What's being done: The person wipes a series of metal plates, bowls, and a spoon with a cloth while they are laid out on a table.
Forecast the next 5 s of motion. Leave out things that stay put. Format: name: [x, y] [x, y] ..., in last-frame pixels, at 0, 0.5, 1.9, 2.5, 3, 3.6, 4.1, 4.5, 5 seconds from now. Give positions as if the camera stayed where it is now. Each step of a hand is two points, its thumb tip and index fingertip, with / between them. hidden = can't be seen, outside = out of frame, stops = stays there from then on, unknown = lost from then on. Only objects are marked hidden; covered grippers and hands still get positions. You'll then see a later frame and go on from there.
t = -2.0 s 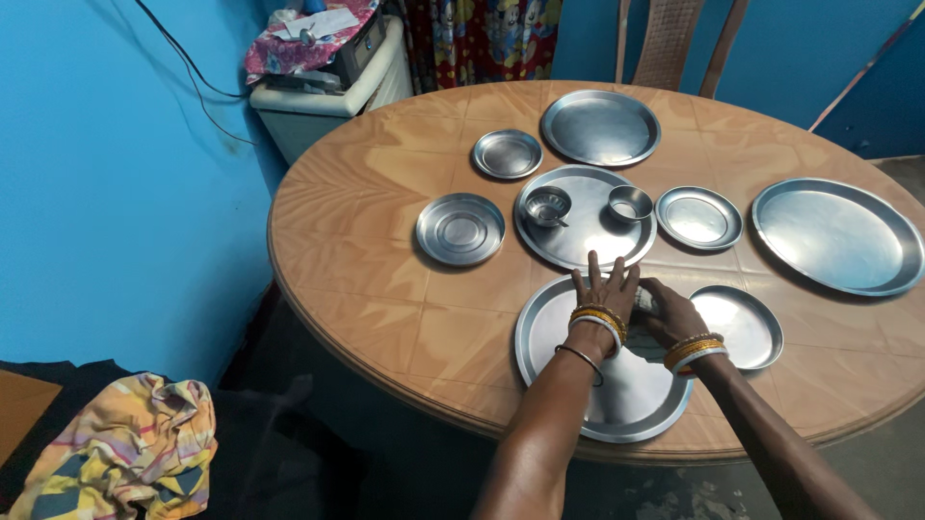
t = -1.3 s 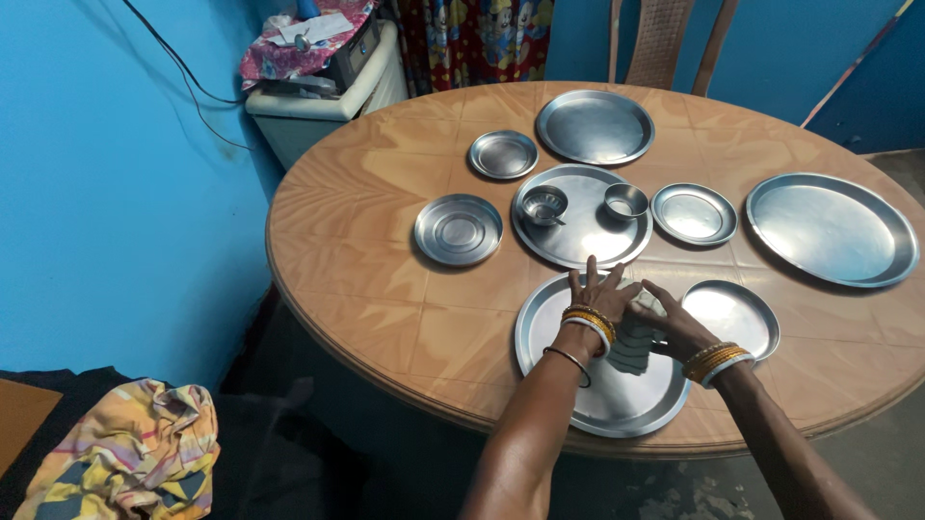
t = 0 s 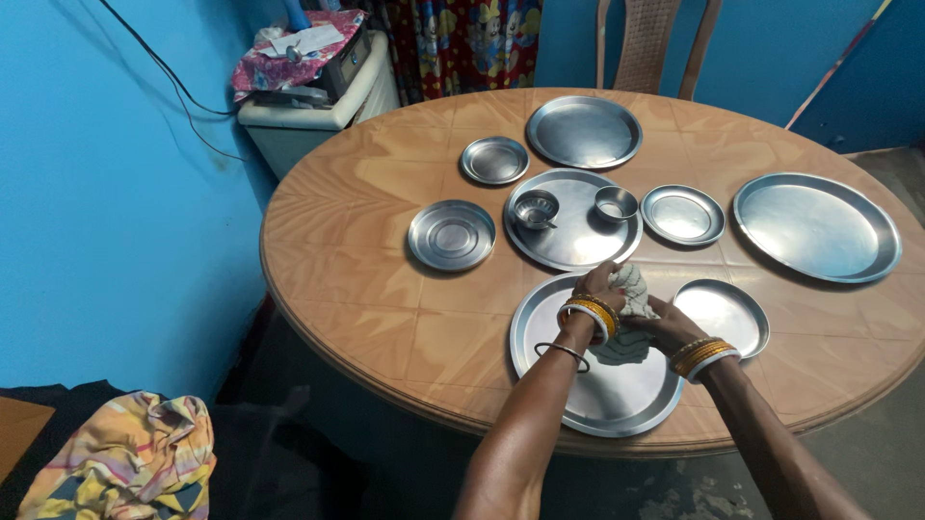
grey-green checked cloth: [626, 311] [629, 310] [622, 319] [619, 317] [621, 317] [616, 318] [619, 320] [618, 319] [606, 317]
small steel bowl: hidden hidden hidden hidden [626, 304] [619, 306] [625, 304] [623, 305] [606, 307]
left hand: [617, 296]/[619, 268] [620, 299]/[605, 271] [609, 312]/[595, 262] [597, 303]/[596, 286] [616, 288]/[600, 279] [603, 299]/[589, 260] [622, 292]/[580, 263] [615, 297]/[595, 279] [593, 297]/[582, 283]
right hand: [626, 318]/[625, 303] [637, 309]/[631, 286] [617, 310]/[614, 293] [609, 324]/[612, 276] [617, 310]/[614, 286] [605, 316]/[604, 279] [613, 318]/[610, 285] [609, 314]/[608, 282] [598, 339]/[601, 269]

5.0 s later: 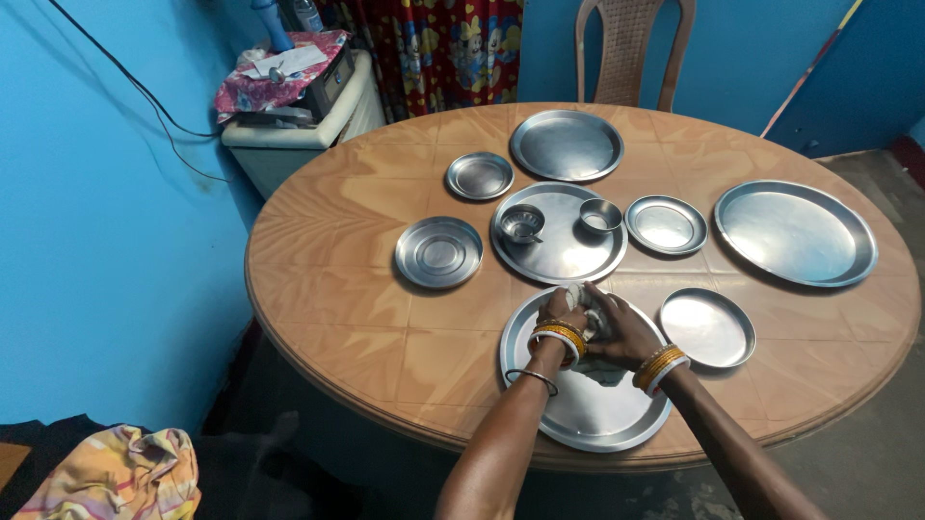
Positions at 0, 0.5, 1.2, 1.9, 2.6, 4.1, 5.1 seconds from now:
grey-green checked cloth: [594, 329] [601, 329] [591, 329] [596, 327] [602, 318] [604, 323] [611, 259]
small steel bowl: [594, 319] [604, 316] [597, 314] [604, 315] [612, 308] [611, 313] [623, 254]
left hand: [581, 309]/[569, 295] [587, 306]/[574, 293] [588, 295]/[557, 288] [581, 307]/[555, 283] [604, 295]/[568, 267] [593, 290]/[565, 317] [608, 255]/[588, 216]
right hand: [587, 352]/[588, 282] [607, 340]/[595, 288] [598, 336]/[587, 287] [612, 339]/[599, 292] [615, 330]/[608, 283] [615, 333]/[606, 284] [628, 280]/[619, 229]

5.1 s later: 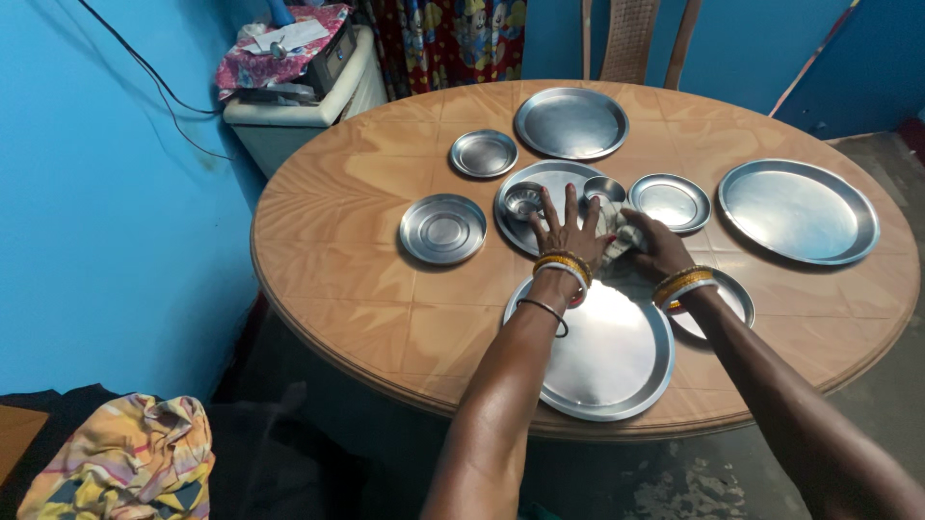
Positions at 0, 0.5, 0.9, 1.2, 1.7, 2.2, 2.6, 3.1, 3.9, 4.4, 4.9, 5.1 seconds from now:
grey-green checked cloth: [616, 240] [625, 238] [637, 235] [630, 227] [624, 227] [621, 225] [617, 226] [607, 249] [602, 267] [600, 306] [598, 339] [598, 353]
small steel bowl: [627, 235] [636, 230] [644, 225] [641, 226] [634, 227] [632, 225] [629, 225] [615, 238] [609, 255] [603, 284] [601, 313] [600, 325]
left hand: [613, 235]/[594, 197] [639, 222]/[617, 180] [648, 225]/[625, 187] [639, 226]/[612, 192] [631, 222]/[605, 191] [625, 219]/[601, 188] [622, 215]/[595, 188] [609, 222]/[582, 194] [600, 242]/[569, 219] [594, 263]/[563, 238] [599, 294]/[568, 265] [598, 306]/[570, 276]
right hand: [632, 261]/[625, 210] [639, 247]/[631, 197] [650, 247]/[644, 197] [646, 249]/[637, 200] [640, 250]/[631, 201] [635, 249]/[628, 198] [633, 249]/[625, 200] [616, 261]/[607, 213] [611, 276]/[602, 230] [608, 304]/[598, 263] [599, 332]/[595, 288] [601, 343]/[597, 297]

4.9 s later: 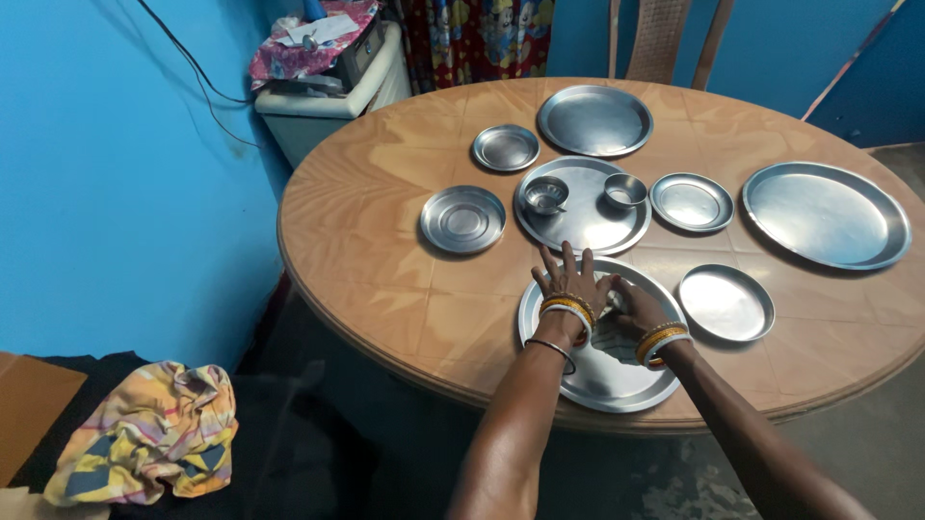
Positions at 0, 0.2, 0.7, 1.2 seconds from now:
grey-green checked cloth: [611, 324] [611, 338] [627, 348] [671, 336]
small steel bowl: [616, 300] [614, 312] [630, 327] [679, 317]
left hand: [614, 277]/[585, 249] [613, 289]/[586, 261] [627, 315]/[596, 284] [675, 318]/[642, 283]
right hand: [613, 319]/[610, 276] [614, 330]/[612, 284] [633, 348]/[623, 302] [680, 340]/[675, 291]

